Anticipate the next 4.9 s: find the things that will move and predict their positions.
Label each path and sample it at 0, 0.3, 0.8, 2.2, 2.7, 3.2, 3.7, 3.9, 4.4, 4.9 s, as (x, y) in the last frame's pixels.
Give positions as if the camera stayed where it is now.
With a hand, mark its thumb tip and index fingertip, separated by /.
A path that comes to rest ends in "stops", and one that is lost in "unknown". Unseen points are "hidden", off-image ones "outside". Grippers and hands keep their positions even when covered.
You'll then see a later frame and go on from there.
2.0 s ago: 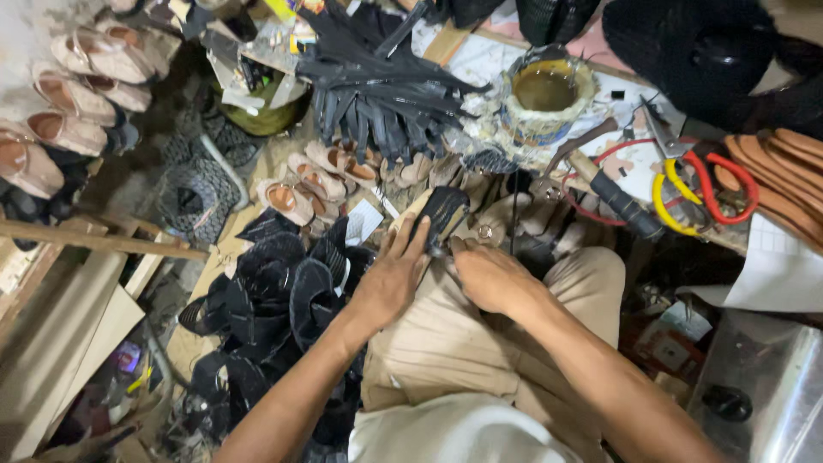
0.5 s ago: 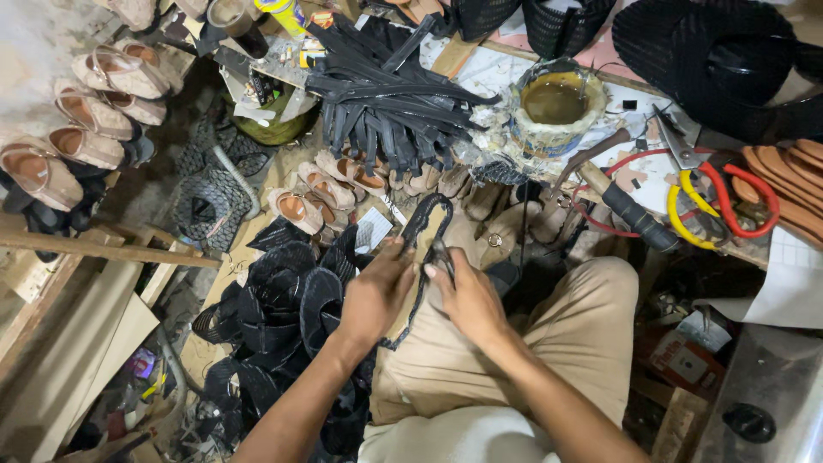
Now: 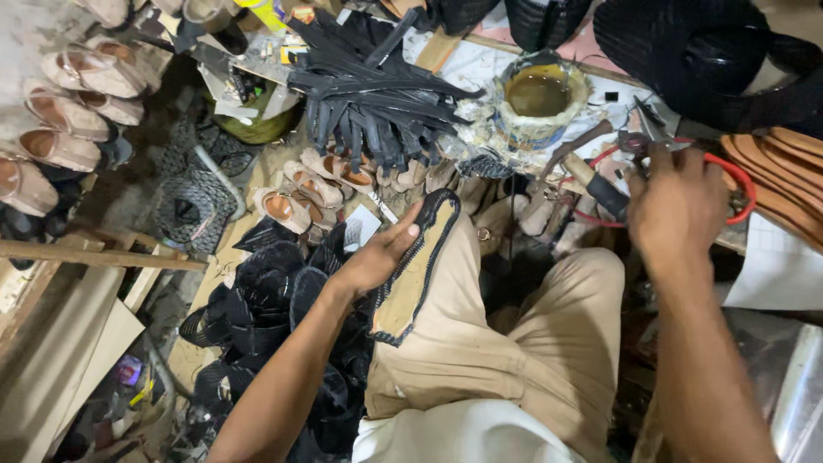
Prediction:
black woven shoe on a last: (414, 268) (423, 268) (435, 261) (554, 274) (552, 272) (556, 267) (550, 270) (552, 273) (555, 277) (537, 262)
metal lasting pincers: (642, 154) (660, 168) stops
left hand: (416, 233)/(418, 207) (427, 267)/(429, 225) (433, 274)/(434, 258) (519, 280)/(516, 264) (524, 293)/(530, 232) (529, 267)/(538, 230) (536, 275)/(541, 245) (540, 275)/(544, 245) (544, 280)/(543, 251) (527, 262)/(537, 238)
right hand: (625, 180)/(649, 152) (514, 229)/(506, 204) (458, 253)/(467, 239) (543, 299)/(553, 288) (546, 279)/(557, 274) (553, 301)/(562, 286) (559, 302)/(563, 287) (565, 304)/(571, 297) (562, 298)/(585, 270) (544, 274)/(563, 266)

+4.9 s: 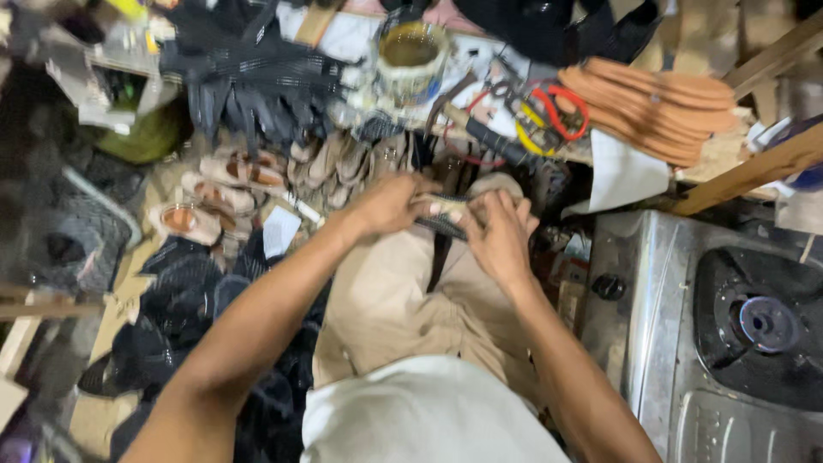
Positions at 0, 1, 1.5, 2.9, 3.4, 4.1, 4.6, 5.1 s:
black woven shoe on a last: (447, 211) (464, 217) (454, 212) (460, 207) (452, 206) stops
left hand: (438, 212)/(444, 190) (474, 255)/(474, 193) (454, 253)/(462, 191) (466, 247)/(463, 190) (461, 225)/(473, 191) (465, 214)/(465, 193) (453, 224)/(472, 188) (459, 231)/(465, 184)
right hand: (455, 219)/(470, 209) (487, 252)/(490, 241) (472, 251)/(474, 241) (475, 226)/(476, 221) (470, 221)/(487, 202) (458, 231)/(472, 208) (480, 233)/(481, 222) (470, 221)/(480, 211)

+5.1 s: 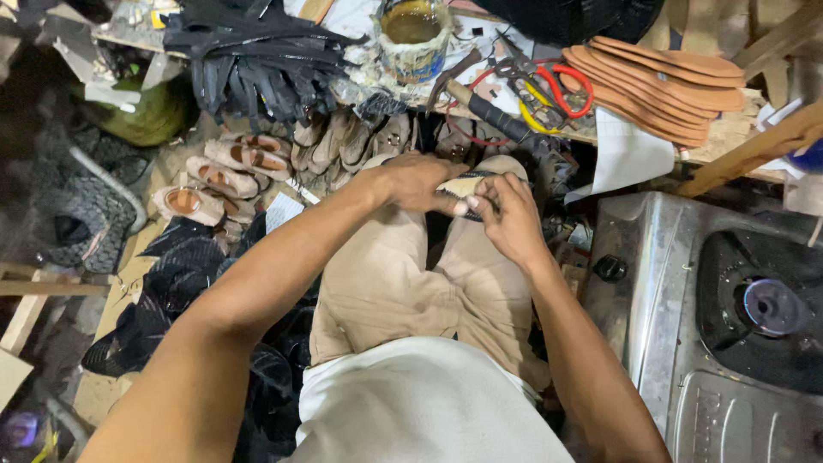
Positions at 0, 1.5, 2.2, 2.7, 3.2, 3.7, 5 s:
black woven shoe on a last: (454, 188) (455, 196) (448, 195) (449, 194) (460, 200) (450, 202) (423, 134)
left hand: (461, 213)/(468, 166) (437, 217)/(454, 173) (442, 210)/(457, 176) (444, 213)/(451, 174) (459, 223)/(455, 174) (433, 218)/(450, 182) (359, 113)/(437, 102)
right hand: (471, 202)/(482, 193) (450, 217)/(451, 200) (454, 199)/(466, 185) (461, 198)/(467, 188) (501, 235)/(502, 227) (526, 252)/(527, 245) (449, 195)/(472, 140)

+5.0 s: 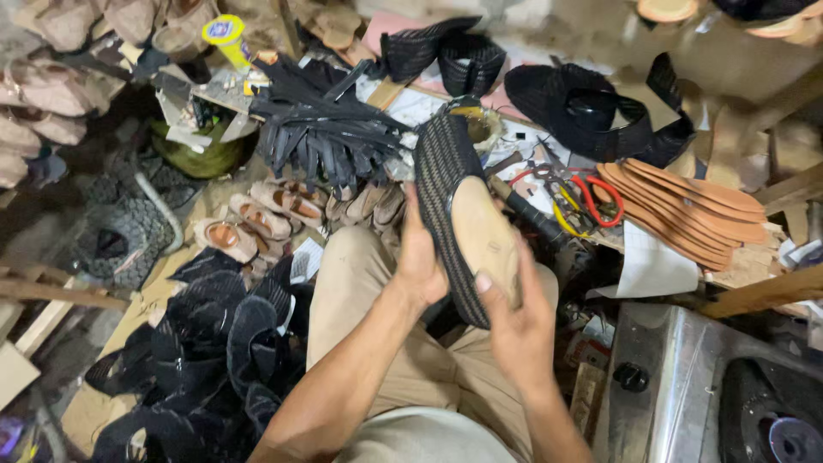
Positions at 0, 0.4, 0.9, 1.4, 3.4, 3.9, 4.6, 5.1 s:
black woven shoe on a last: (463, 219) (440, 201) (424, 209) (425, 229) (381, 246) (384, 262) (376, 259) (360, 255)
hammer with black-wrapped handle: (521, 206) (521, 206) (521, 206) (521, 206) (465, 284) (475, 291) (440, 261) (671, 308)
left hand: (406, 190)/(478, 192) (403, 179)/(451, 173) (405, 183)/(440, 177) (387, 208)/(433, 193) (366, 238)/(343, 225) (361, 260)/(341, 243) (375, 263)/(357, 242) (329, 249)/(324, 238)
right hand: (480, 280)/(508, 232) (463, 259)/(489, 204) (457, 269)/(455, 211) (446, 270)/(460, 233) (491, 271)/(469, 279) (453, 273)/(449, 288) (440, 258)/(432, 273) (705, 268)/(646, 251)

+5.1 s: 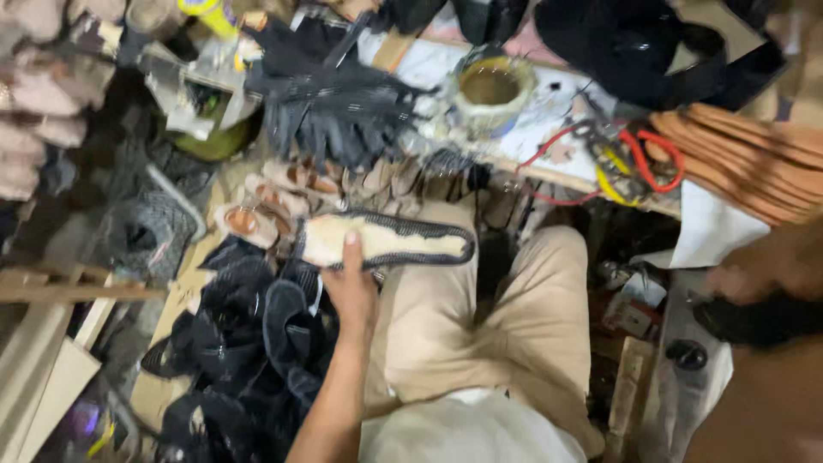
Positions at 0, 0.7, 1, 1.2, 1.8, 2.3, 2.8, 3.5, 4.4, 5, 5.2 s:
black woven shoe on a last: (383, 242) (371, 250) (363, 244) (364, 246) (377, 234) (372, 220) (377, 229) (375, 241) (356, 229) (456, 270) (466, 259)
hammer with black-wrapped handle: (759, 319) (497, 271) (488, 259) (478, 279) (478, 259) (493, 279) (448, 269) (463, 250) (472, 287) (453, 365) (453, 365)
left hand: (350, 240)/(344, 226) (337, 254)/(335, 245) (329, 240)/(326, 238) (336, 243)/(328, 235) (352, 228)/(333, 214) (343, 207)/(325, 193) (364, 223)/(343, 205) (373, 239)/(359, 218) (338, 224)/(325, 207) (393, 221)/(439, 217) (414, 225)/(482, 229)
right hand: (805, 266)/(723, 242) (499, 275)/(483, 296) (497, 274)/(488, 288) (492, 279)/(483, 293) (485, 248)/(475, 275) (485, 272)/(475, 283) (467, 244)/(448, 274) (474, 217)/(453, 254) (454, 286)/(446, 287) (490, 314)/(482, 285) (480, 330)/(493, 287)

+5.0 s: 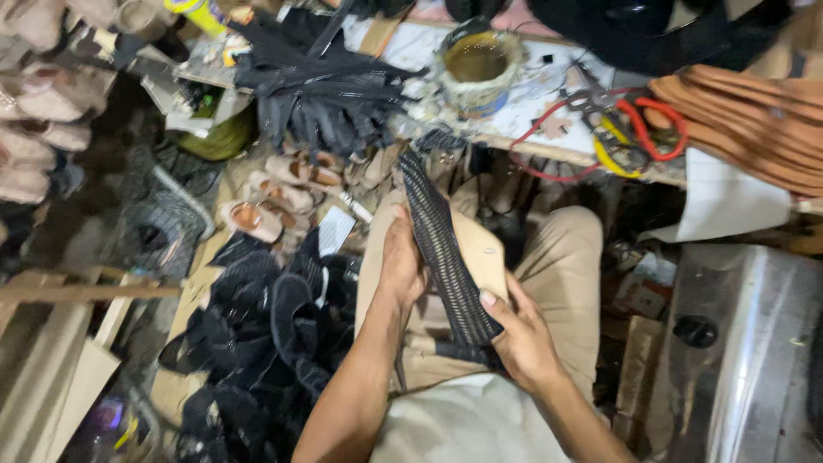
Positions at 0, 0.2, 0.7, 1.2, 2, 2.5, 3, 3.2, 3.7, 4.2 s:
black woven shoe on a last: (455, 255) (464, 243) (457, 243) (516, 278) (694, 294) (366, 222) (417, 218) (412, 215) (413, 217) (405, 246)
metal lasting pincers: (604, 122) (604, 122) (604, 122) (604, 122) (604, 122) (604, 122) (632, 106) (619, 124) (454, 153) (481, 206)
left hand: (390, 208)/(437, 202) (411, 212)/(480, 212) (425, 225)/(482, 235) (482, 244)/(512, 251) (505, 252)/(526, 255) (349, 177)/(357, 167) (427, 190)/(408, 169) (433, 185)/(416, 170) (429, 190)/(419, 164) (447, 228)/(438, 183)
right hand: (490, 298)/(482, 270) (479, 314)/(491, 270) (478, 308)/(507, 255) (474, 360)/(500, 296) (644, 357)/(663, 308) (530, 205)/(525, 177) (648, 102)/(650, 94) (587, 125)/(613, 114) (459, 167)/(468, 161) (463, 219)/(469, 209)

